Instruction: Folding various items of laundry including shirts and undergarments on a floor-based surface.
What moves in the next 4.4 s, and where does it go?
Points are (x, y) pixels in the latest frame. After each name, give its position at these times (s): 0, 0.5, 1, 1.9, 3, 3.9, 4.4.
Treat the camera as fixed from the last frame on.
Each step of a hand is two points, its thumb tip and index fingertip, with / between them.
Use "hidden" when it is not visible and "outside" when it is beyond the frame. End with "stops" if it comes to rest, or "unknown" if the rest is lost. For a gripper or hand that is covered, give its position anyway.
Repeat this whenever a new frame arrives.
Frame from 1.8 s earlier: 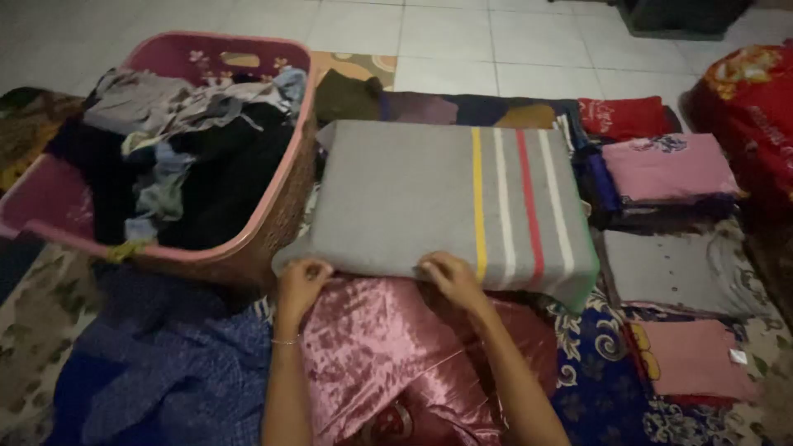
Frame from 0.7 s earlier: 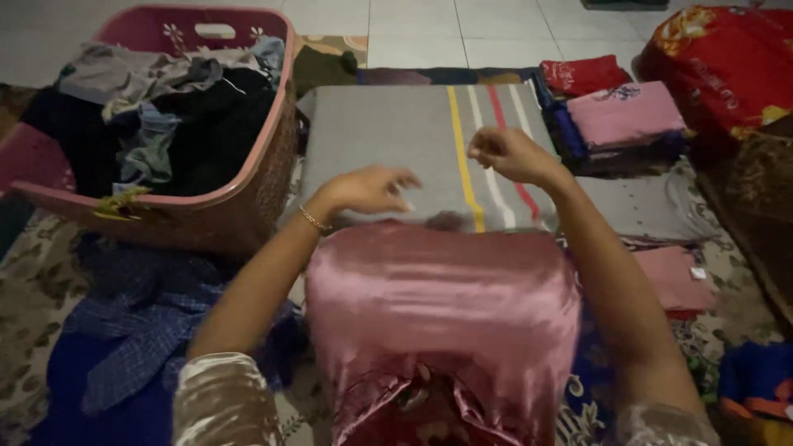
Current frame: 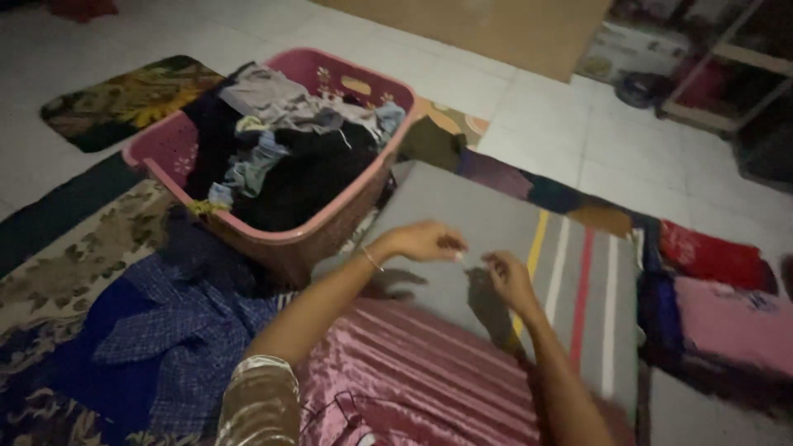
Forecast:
white underwear: (353, 116) (353, 116) (353, 116) (343, 114) (520, 267) (533, 263) (522, 235)
gray underwear with blue waistband: (320, 121) (338, 130) (335, 121) (337, 137) stops
left hand: (458, 259)/(464, 249) (346, 128)/(326, 99) (340, 125)/(331, 124) (321, 126)/(303, 117) (483, 307)/(502, 296) (488, 255)/(499, 228) (491, 165)/(499, 160)
right hand: (487, 265)/(485, 257) (495, 265)/(494, 259) (418, 211)/(415, 201) (371, 108)/(368, 97) (603, 282)/(597, 274) (507, 294)/(503, 280) (586, 269)/(591, 268)

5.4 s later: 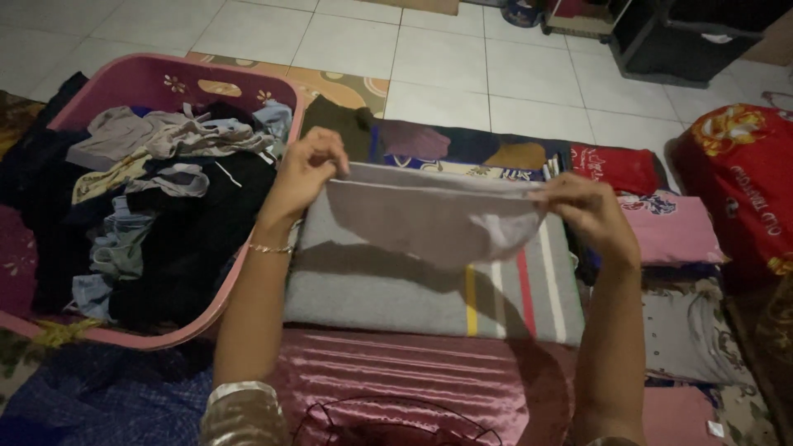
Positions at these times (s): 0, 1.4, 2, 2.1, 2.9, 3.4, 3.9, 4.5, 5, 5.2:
white underwear: (434, 213) (432, 264) (432, 265) (430, 259) (431, 252) (434, 228) (433, 234) (429, 243) (438, 253) (444, 253)
left hand: (336, 170)/(342, 168) (444, 246)/(450, 237) (437, 234)/(429, 219) (436, 248)/(428, 227) (362, 294)/(378, 281) (386, 229)/(380, 233) (425, 246)/(420, 217) (380, 217)/(378, 209) (417, 235)/(414, 226) (425, 256)/(420, 222)
right hand: (547, 209)/(537, 198) (479, 248)/(474, 239) (477, 237)/(474, 243) (448, 260)/(452, 249) (465, 286)/(461, 279) (461, 243)/(469, 247) (420, 243)/(428, 215) (486, 225)/(483, 221) (472, 221)/(470, 218) (413, 240)/(421, 219)

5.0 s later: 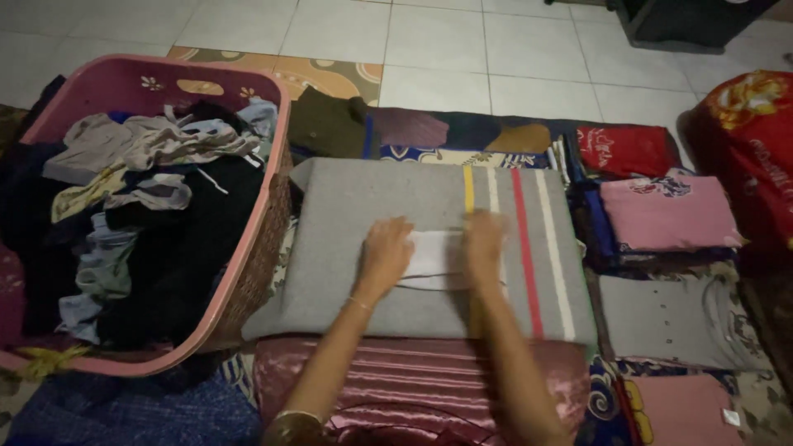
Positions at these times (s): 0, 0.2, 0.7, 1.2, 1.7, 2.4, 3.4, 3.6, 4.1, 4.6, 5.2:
white underwear: (436, 259) (442, 259) (438, 255) (418, 256) (438, 263) (426, 269) (425, 267) (425, 267) (411, 250) stops
left hand: (412, 243)/(409, 234) (422, 263)/(415, 227) (401, 265)/(357, 252) (376, 235)/(366, 231) (409, 254)/(394, 227) (395, 266)/(409, 257) (409, 265)/(413, 263) (417, 278)/(428, 259) (410, 272)/(410, 257) (407, 282)/(415, 252) (414, 284)/(430, 263)
right hand: (470, 223)/(468, 220) (409, 248)/(416, 224) (483, 248)/(510, 241) (459, 264)/(464, 255) (456, 270)/(459, 263) (439, 286)/(440, 287) (441, 280)/(446, 281) (442, 283)/(442, 290) (438, 274)/(421, 255) (430, 295)/(421, 276) (415, 286)/(412, 276)

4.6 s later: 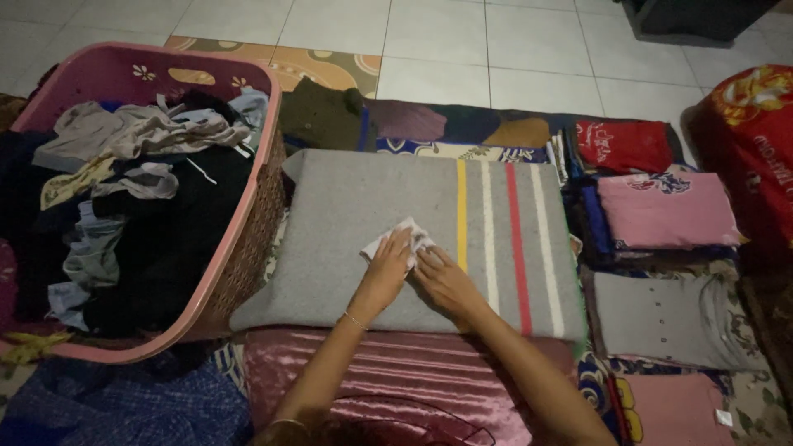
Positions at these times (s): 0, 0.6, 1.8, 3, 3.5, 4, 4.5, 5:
white underwear: (400, 244) (402, 242) (410, 242) (564, 278) hidden hidden hidden hidden
gray underwear with blue waistband: (141, 181) (141, 181) (141, 181) (141, 181) (141, 181) (154, 179) (238, 185) (369, 193)
dark navy garment: hidden hidden hidden hidden hidden hidden (110, 189) (261, 158)
left hand: (400, 269)/(410, 240) (408, 271)/(424, 251) (419, 262)/(420, 235) (529, 231)/(535, 231) (188, 218)/(190, 210) (195, 267)/(147, 248) (195, 231)/(105, 207) (219, 138)/(207, 138)
right hand: (423, 282)/(415, 264) (409, 273)/(407, 263) (437, 256)/(429, 237) (601, 286)/(609, 280) (350, 222)/(339, 214) (154, 191)/(154, 166) (244, 138)/(244, 136) (468, 134)/(464, 135)

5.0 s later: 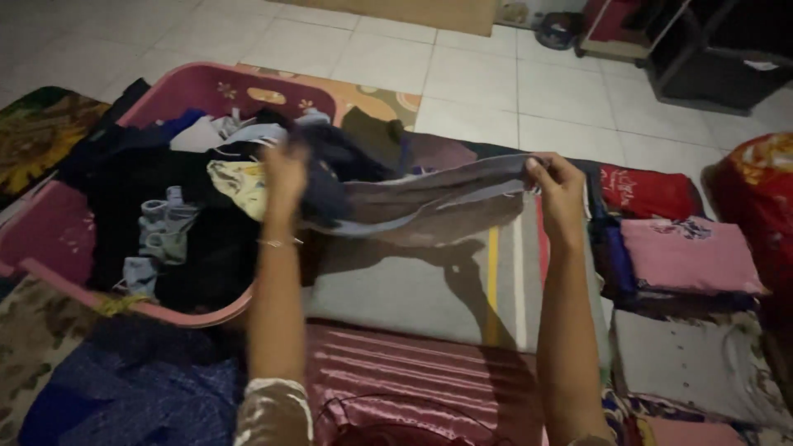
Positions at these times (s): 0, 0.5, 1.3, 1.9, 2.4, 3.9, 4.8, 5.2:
gray underwear with blue waistband: (428, 207) (464, 223) (471, 227) (470, 249) (467, 272) (457, 264) (470, 239) (478, 222)
dark navy garment: (332, 167) (158, 169) stops
left hand: (300, 146)/(287, 145) (432, 243)/(425, 208) (377, 244)/(367, 231) (386, 291)/(391, 286) (380, 287)/(393, 290) (371, 280)/(358, 253) (350, 197)/(364, 185) (357, 178)/(379, 167)
right hand: (530, 161)/(526, 161) (533, 171)/(532, 167) (556, 283)/(562, 274) (549, 301)/(555, 284) (545, 286)/(533, 283) (565, 356)/(553, 347) (616, 238)/(611, 219) (644, 231)/(639, 224)

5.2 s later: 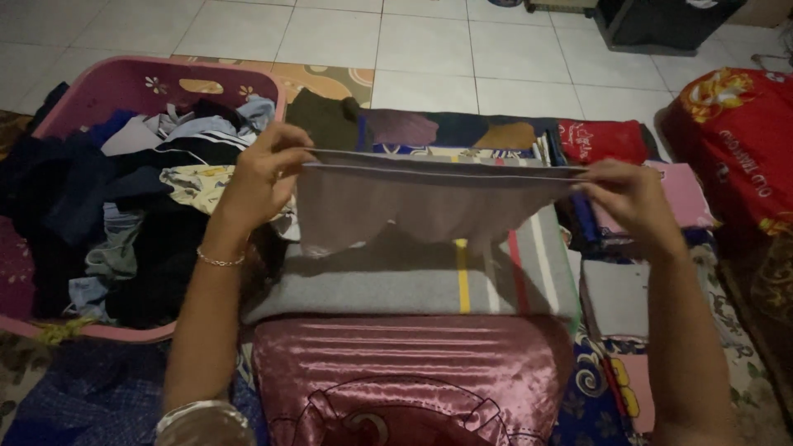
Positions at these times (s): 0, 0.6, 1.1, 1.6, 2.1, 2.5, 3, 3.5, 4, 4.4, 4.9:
gray underwear with blue waistband: (428, 201) (459, 223) (432, 232) (436, 234) (428, 218) (422, 209) (426, 212) (423, 212) (410, 211) (422, 221) (418, 233)
left hand: (294, 172)/(314, 158) (387, 277)/(376, 258) (344, 272)/(344, 262) (377, 271)/(394, 260) (373, 245)/(373, 249) (369, 224)/(361, 227) (407, 241)/(400, 211) (365, 180)/(357, 173) (365, 170)/(357, 165) (357, 208)/(362, 196) (384, 216)/(386, 210)
right hand: (585, 188)/(579, 183) (464, 86)/(457, 72) (507, 227)/(504, 209) (473, 297)/(449, 277) (482, 245)/(474, 240) (480, 214)/(482, 219) (404, 235)/(408, 212) (481, 176)/(483, 173) (439, 157)/(440, 155) (470, 185)/(469, 181) (456, 225)/(453, 219)

